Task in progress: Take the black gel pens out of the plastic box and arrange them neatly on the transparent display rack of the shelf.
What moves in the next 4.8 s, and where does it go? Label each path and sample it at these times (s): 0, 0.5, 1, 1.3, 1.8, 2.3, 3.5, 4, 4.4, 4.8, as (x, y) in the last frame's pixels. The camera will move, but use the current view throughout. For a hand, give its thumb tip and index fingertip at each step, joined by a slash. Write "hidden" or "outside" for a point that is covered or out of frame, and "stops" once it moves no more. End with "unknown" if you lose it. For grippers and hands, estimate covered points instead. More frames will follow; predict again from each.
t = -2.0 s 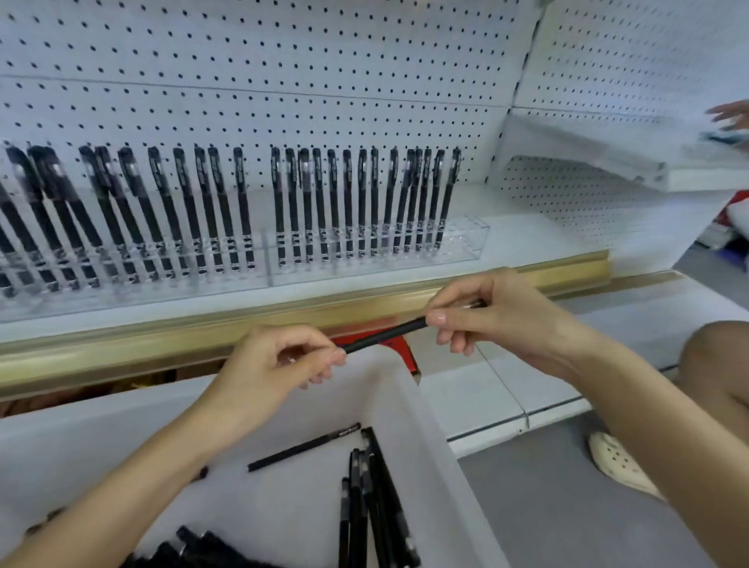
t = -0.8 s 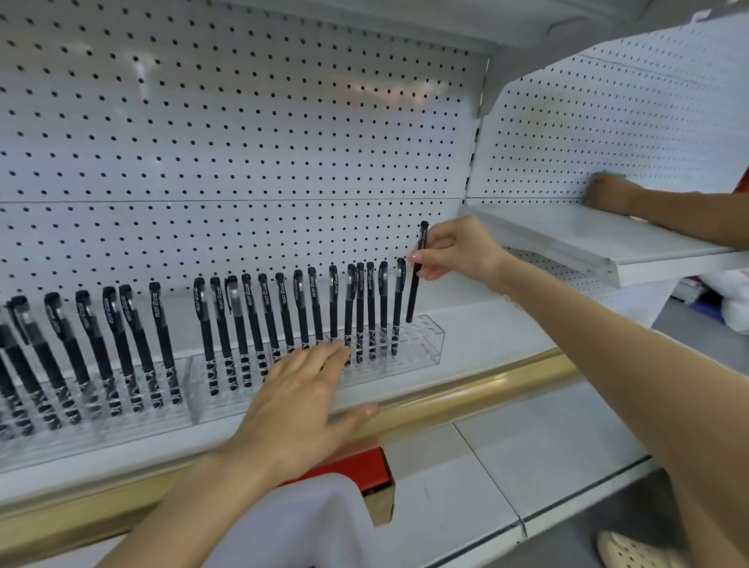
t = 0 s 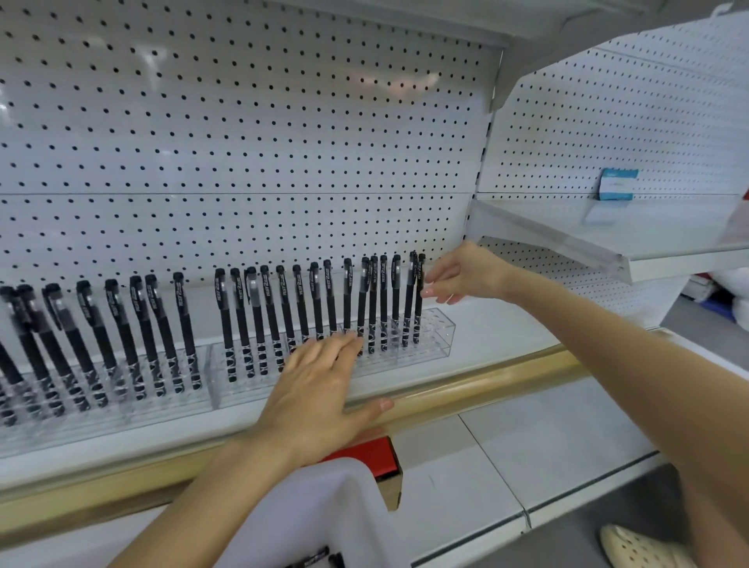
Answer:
black gel pen: hidden hidden hidden hidden outside outside (460, 292) (445, 281) (434, 298) (430, 297)
left hand: (396, 399)/(369, 323) (342, 457)/(336, 360) outside/(146, 530) outside/(140, 528) outside/(147, 516) outside (375, 373)/(374, 361) (366, 382)/(356, 328) (363, 374)/(356, 332) (361, 378)/(355, 334)
right hand: (422, 293)/(428, 285) (377, 384)/(375, 335) outside outside outside outside (471, 265)/(472, 272) (445, 268)/(448, 266) (434, 286)/(439, 285) (416, 279)/(417, 269)

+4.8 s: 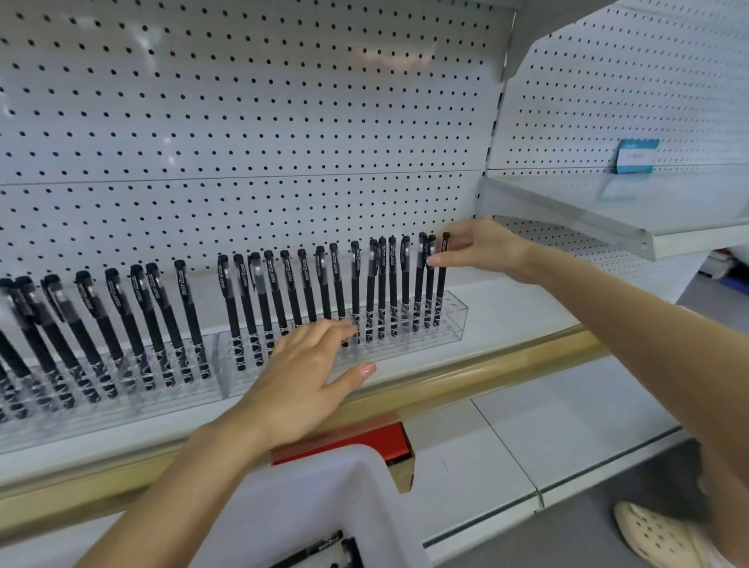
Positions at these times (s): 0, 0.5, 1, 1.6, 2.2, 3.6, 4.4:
left hand: (373, 365)/(364, 320) (372, 362)/(363, 321) (377, 362)/(360, 319) outside/(197, 467) outside/(113, 538) outside outside
right hand: (426, 261)/(427, 251) (431, 249)/(427, 250) (431, 236)/(426, 200) (242, 549)/(243, 494) outside outside outside

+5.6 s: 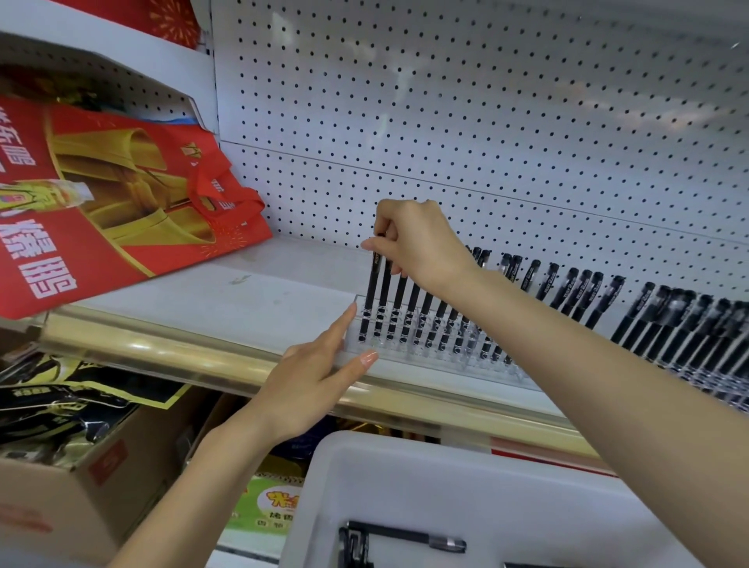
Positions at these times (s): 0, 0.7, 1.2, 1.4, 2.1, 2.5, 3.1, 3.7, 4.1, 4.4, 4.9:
black gel pen: hidden hidden hidden hidden hidden outside outside (454, 461) (440, 349) (430, 266) (401, 253)
left hand: (373, 352)/(357, 297) (379, 360)/(348, 280) outside/(364, 455) outside/(365, 469) outside/(369, 482) outside/(372, 484) (441, 544)/(416, 564) (394, 453)/(396, 508) (386, 413)/(412, 462) (375, 334)/(367, 308) (383, 343)/(369, 298)
right hand: (364, 238)/(382, 238) (402, 247)/(406, 223) outside outside outside outside outside (510, 500)/(489, 493) (503, 334)/(472, 328) (447, 237)/(444, 234) (404, 217)/(422, 197)

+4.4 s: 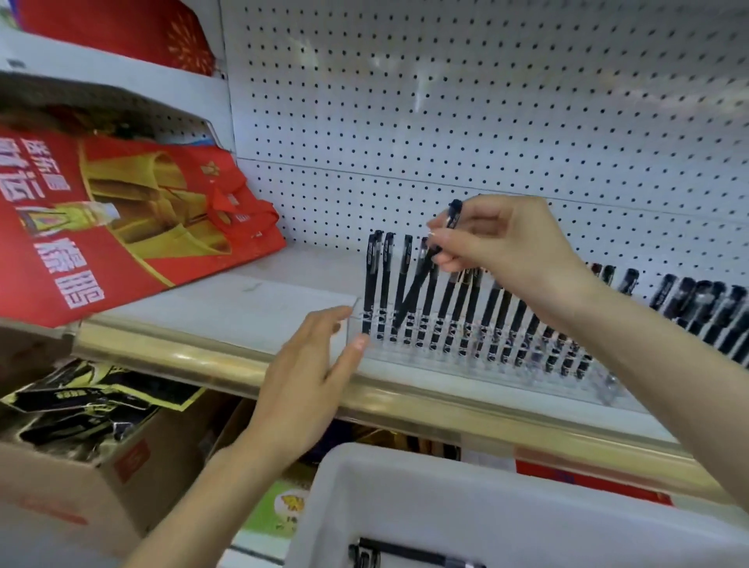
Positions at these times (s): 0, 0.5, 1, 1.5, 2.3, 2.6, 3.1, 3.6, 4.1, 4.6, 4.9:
black gel pen: (425, 266) (399, 255) (396, 263) (388, 290) (382, 289) stops
black gel pen: hidden hidden hidden hidden hidden hidden hidden outside outside (459, 475) (458, 401)
left hand: (364, 335)/(362, 311) (377, 345)/(368, 301) (388, 356)/(371, 305) (390, 358)/(373, 304) (398, 386)/(380, 321) (423, 534)/(414, 436) (402, 563)/(384, 469) (412, 566)/(381, 469) (465, 524)/outside (425, 469)/(409, 503) (414, 447)/(399, 479)
right hand: (430, 235)/(431, 232) (395, 218)/(411, 196) (389, 229)/(402, 211) (380, 247)/(387, 247) (397, 262)/(391, 228) (404, 540)/(403, 524) outside outside outside (533, 527)/(523, 527) (532, 406)/(516, 401)

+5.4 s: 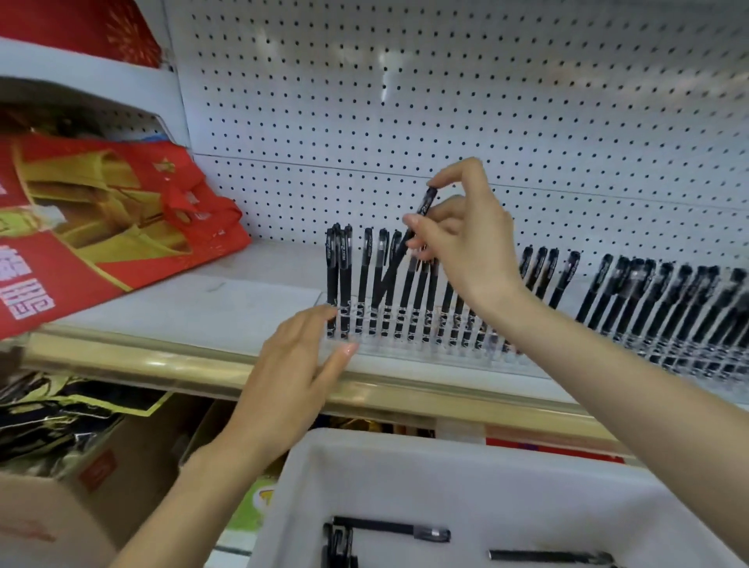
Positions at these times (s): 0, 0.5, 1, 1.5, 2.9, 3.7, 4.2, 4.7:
black gel pen: (404, 247) (367, 277) (364, 284) stops
black gel pen: hidden hidden hidden hidden outside (397, 404) (395, 258) (376, 289)
left hand: (359, 339)/(343, 306) (352, 354)/(339, 300) (355, 357)/(339, 301) (357, 443)/(347, 360) outside/(300, 495) (384, 473)/(400, 451) (375, 335)/(360, 308) (367, 351)/(358, 300)
right hand: (409, 212)/(434, 186) (357, 240)/(370, 227) (354, 244)/(358, 226) (373, 323)/(368, 291) outside (417, 352)/(418, 327) (399, 218)/(415, 199) (375, 247)/(371, 240)

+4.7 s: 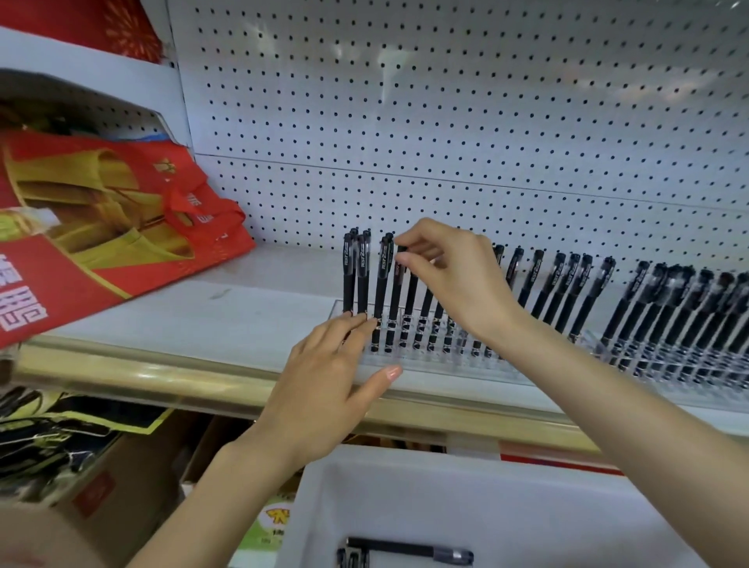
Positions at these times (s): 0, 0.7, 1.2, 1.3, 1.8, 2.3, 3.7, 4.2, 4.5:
black gel pen: hidden hidden hidden hidden hidden outside (471, 395) (440, 243) (447, 254)
left hand: (395, 367)/(379, 310) (398, 377)/(380, 318) (359, 559)/(317, 459) (359, 562)/(315, 463) outside/(312, 475) outside/(317, 476) (411, 448)/(408, 447) (425, 336)/(408, 334) (406, 363)/(378, 320)
right hand: (398, 253)/(394, 245) (414, 264)/(409, 220) outside outside outside outside (505, 365)/(489, 360) (450, 175)/(465, 149) (449, 205)/(465, 187)

